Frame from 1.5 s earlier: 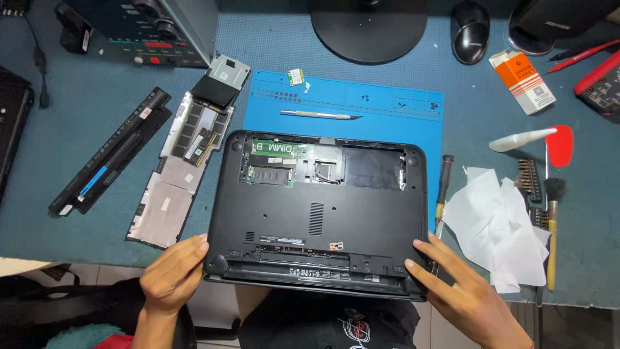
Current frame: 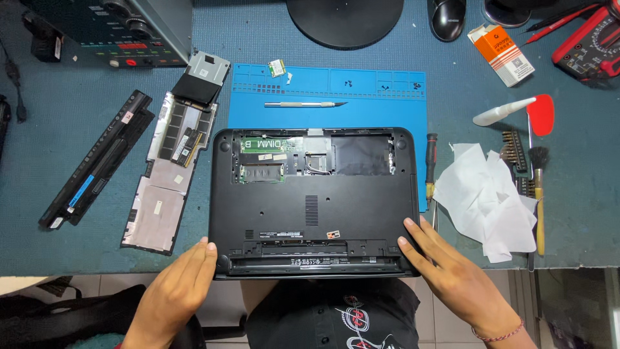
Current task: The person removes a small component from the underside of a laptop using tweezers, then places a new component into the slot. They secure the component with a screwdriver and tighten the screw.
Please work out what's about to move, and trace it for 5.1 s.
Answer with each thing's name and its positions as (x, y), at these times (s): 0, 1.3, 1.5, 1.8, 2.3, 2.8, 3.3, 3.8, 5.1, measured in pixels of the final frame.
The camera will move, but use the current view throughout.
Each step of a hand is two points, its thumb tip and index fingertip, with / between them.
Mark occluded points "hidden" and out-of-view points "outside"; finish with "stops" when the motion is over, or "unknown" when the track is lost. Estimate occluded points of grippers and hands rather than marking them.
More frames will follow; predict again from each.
metal tweezers: (435, 215) (435, 215) (435, 215) (435, 215) (435, 215) (435, 215) (435, 215) (451, 224) (459, 256)
left hand: (202, 258)/(211, 246) (302, 171)/(303, 171) (304, 166)/(302, 166) (309, 166)/(308, 164) (293, 157)/(300, 148) (323, 212)/(327, 193) (389, 267)/(410, 241) (405, 257)/(420, 236) (426, 193)/(425, 199)
right hand: (440, 259)/(399, 241) (329, 172)/(323, 168) (332, 169)/(324, 165) (331, 166)/(323, 164) (340, 167)/(328, 160) (339, 205)/(333, 202) (430, 228)/(437, 229) (456, 242)/(460, 249) (474, 287)/(490, 305)

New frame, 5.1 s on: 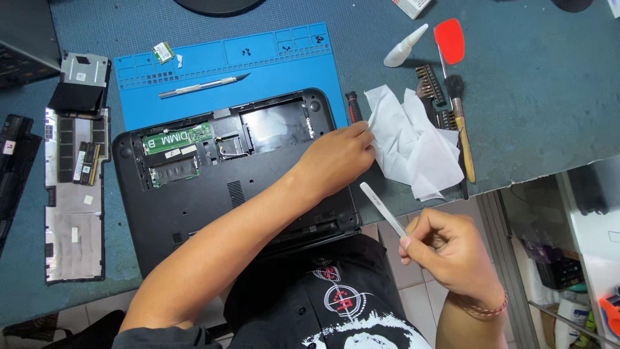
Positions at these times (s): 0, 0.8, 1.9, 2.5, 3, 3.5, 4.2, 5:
metal tweezers: (386, 212) (281, 231) (262, 171) (258, 115) (258, 118) (259, 115) (253, 119) (252, 117)
left hand: (355, 154)/(353, 161) (240, 232)/(244, 229) (222, 207)/(228, 199) (210, 159)/(214, 144) (217, 156)/(216, 159) (209, 154)/(216, 154) (211, 152)/(213, 150) (208, 150)/(210, 156)
right hand: (402, 239)/(418, 253) (307, 251)/(282, 224) (257, 180)/(253, 173) (251, 115)/(249, 113) (250, 120)/(246, 118) (250, 120)/(245, 120) (242, 121)/(240, 123) (240, 119)/(238, 122)

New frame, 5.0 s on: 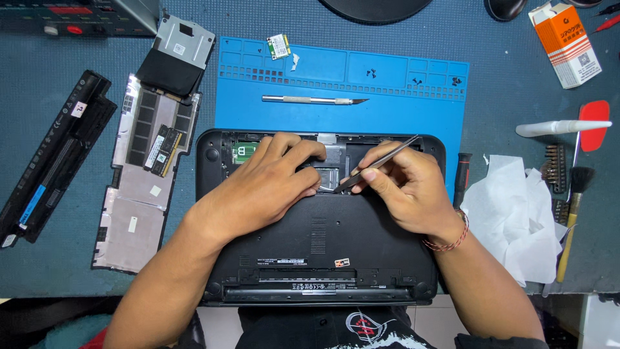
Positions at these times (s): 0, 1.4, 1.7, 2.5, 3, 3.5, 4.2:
metal tweezers: (376, 164) (374, 166) (370, 181) (360, 185) (360, 179) (366, 171) (379, 166)
left hand: (316, 187)/(311, 188) (312, 184)/(307, 192) (315, 183)/(307, 192) (312, 185)/(306, 190) (307, 184)/(306, 186) (305, 174)/(315, 164) (314, 178)/(306, 172)
right hand: (365, 165)/(360, 166) (362, 173)/(361, 173) (354, 187)/(353, 178) (345, 188)/(344, 181) (347, 184)/(346, 181) (353, 176)/(351, 173) (362, 170)/(363, 164)

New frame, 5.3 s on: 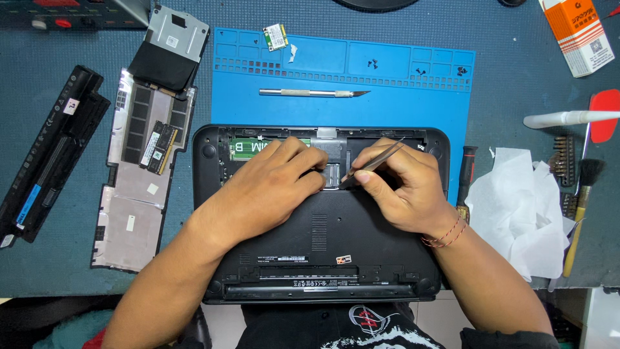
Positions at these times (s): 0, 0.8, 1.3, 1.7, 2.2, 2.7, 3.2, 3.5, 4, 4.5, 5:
metal tweezers: (374, 163) (375, 164) (373, 168) (373, 170) (375, 167) (373, 171) (367, 176) (383, 166) (378, 165) (372, 167) (371, 177)
left hand: (313, 183)/(317, 180) (317, 181)/(320, 181) (313, 182)/(315, 184) (314, 189)/(324, 189) (313, 185)/(325, 180) (306, 182)/(313, 174) (312, 181)/(300, 177) (318, 183)/(313, 179) (321, 214)/(308, 197) (316, 201)/(329, 190) (318, 192)/(314, 188)
right hand: (359, 172)/(356, 166) (359, 173)/(358, 167) (358, 175)/(355, 171) (357, 174)/(356, 174) (361, 173)/(359, 168) (356, 176)/(356, 168) (351, 183)/(348, 175) (367, 173)/(366, 163) (363, 172)/(360, 163) (358, 175)/(356, 168) (355, 182)/(353, 177)

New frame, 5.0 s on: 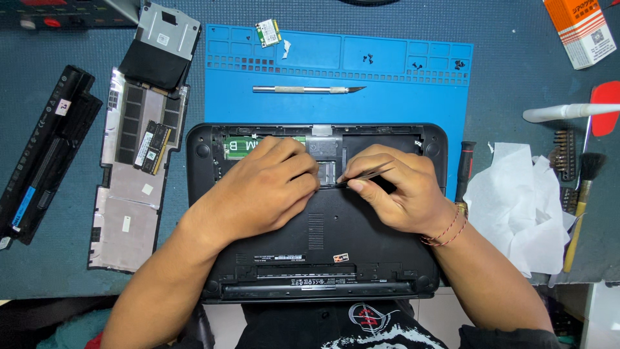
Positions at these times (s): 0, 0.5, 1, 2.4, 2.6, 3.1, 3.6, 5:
metal tweezers: (366, 174) (366, 198) (369, 196) (362, 202) (359, 209) (367, 203) (372, 203) (363, 193)
left hand: (313, 190)/(310, 187) (318, 192)/(320, 181) (313, 196)/(316, 186) (319, 184)/(311, 179) (317, 182)/(308, 181) (321, 181)/(314, 178) (323, 183)/(312, 178) (303, 181)/(306, 183)
right hand: (350, 180)/(348, 175) (350, 196)/(345, 194) (349, 192)/(346, 189) (350, 198)/(344, 199) (351, 202)/(341, 201) (346, 197)/(344, 205) (349, 199)/(348, 204) (343, 190)/(340, 193)

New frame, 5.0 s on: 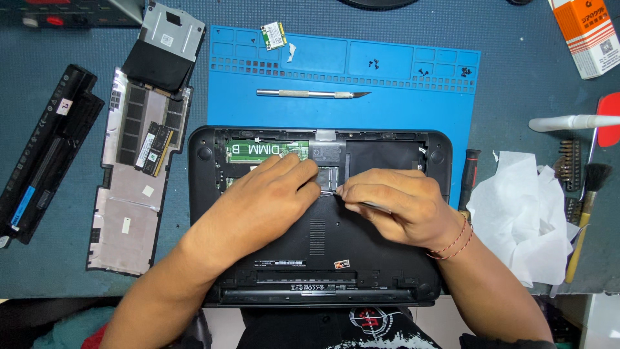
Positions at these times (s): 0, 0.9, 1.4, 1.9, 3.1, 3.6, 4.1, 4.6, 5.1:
metal tweezers: (366, 203) (355, 196) (353, 197) (354, 206) (368, 188) (367, 186) (368, 185) (367, 187) (371, 201)
left hand: (305, 188)/(308, 189) (302, 188)/(305, 191) (300, 189)/(306, 191) (298, 190)/(309, 194) (314, 200)/(299, 200) (312, 196)/(308, 197) (308, 197)/(327, 194) (303, 195)/(325, 193) (311, 189)/(311, 188)
right hand: (346, 199)/(343, 203) (336, 193)/(334, 198) (334, 194)/(333, 198) (334, 202)/(331, 206) (356, 193)/(352, 183) (353, 190)/(352, 180) (352, 187)/(351, 181) (350, 190)/(349, 186) (350, 196)/(349, 198)

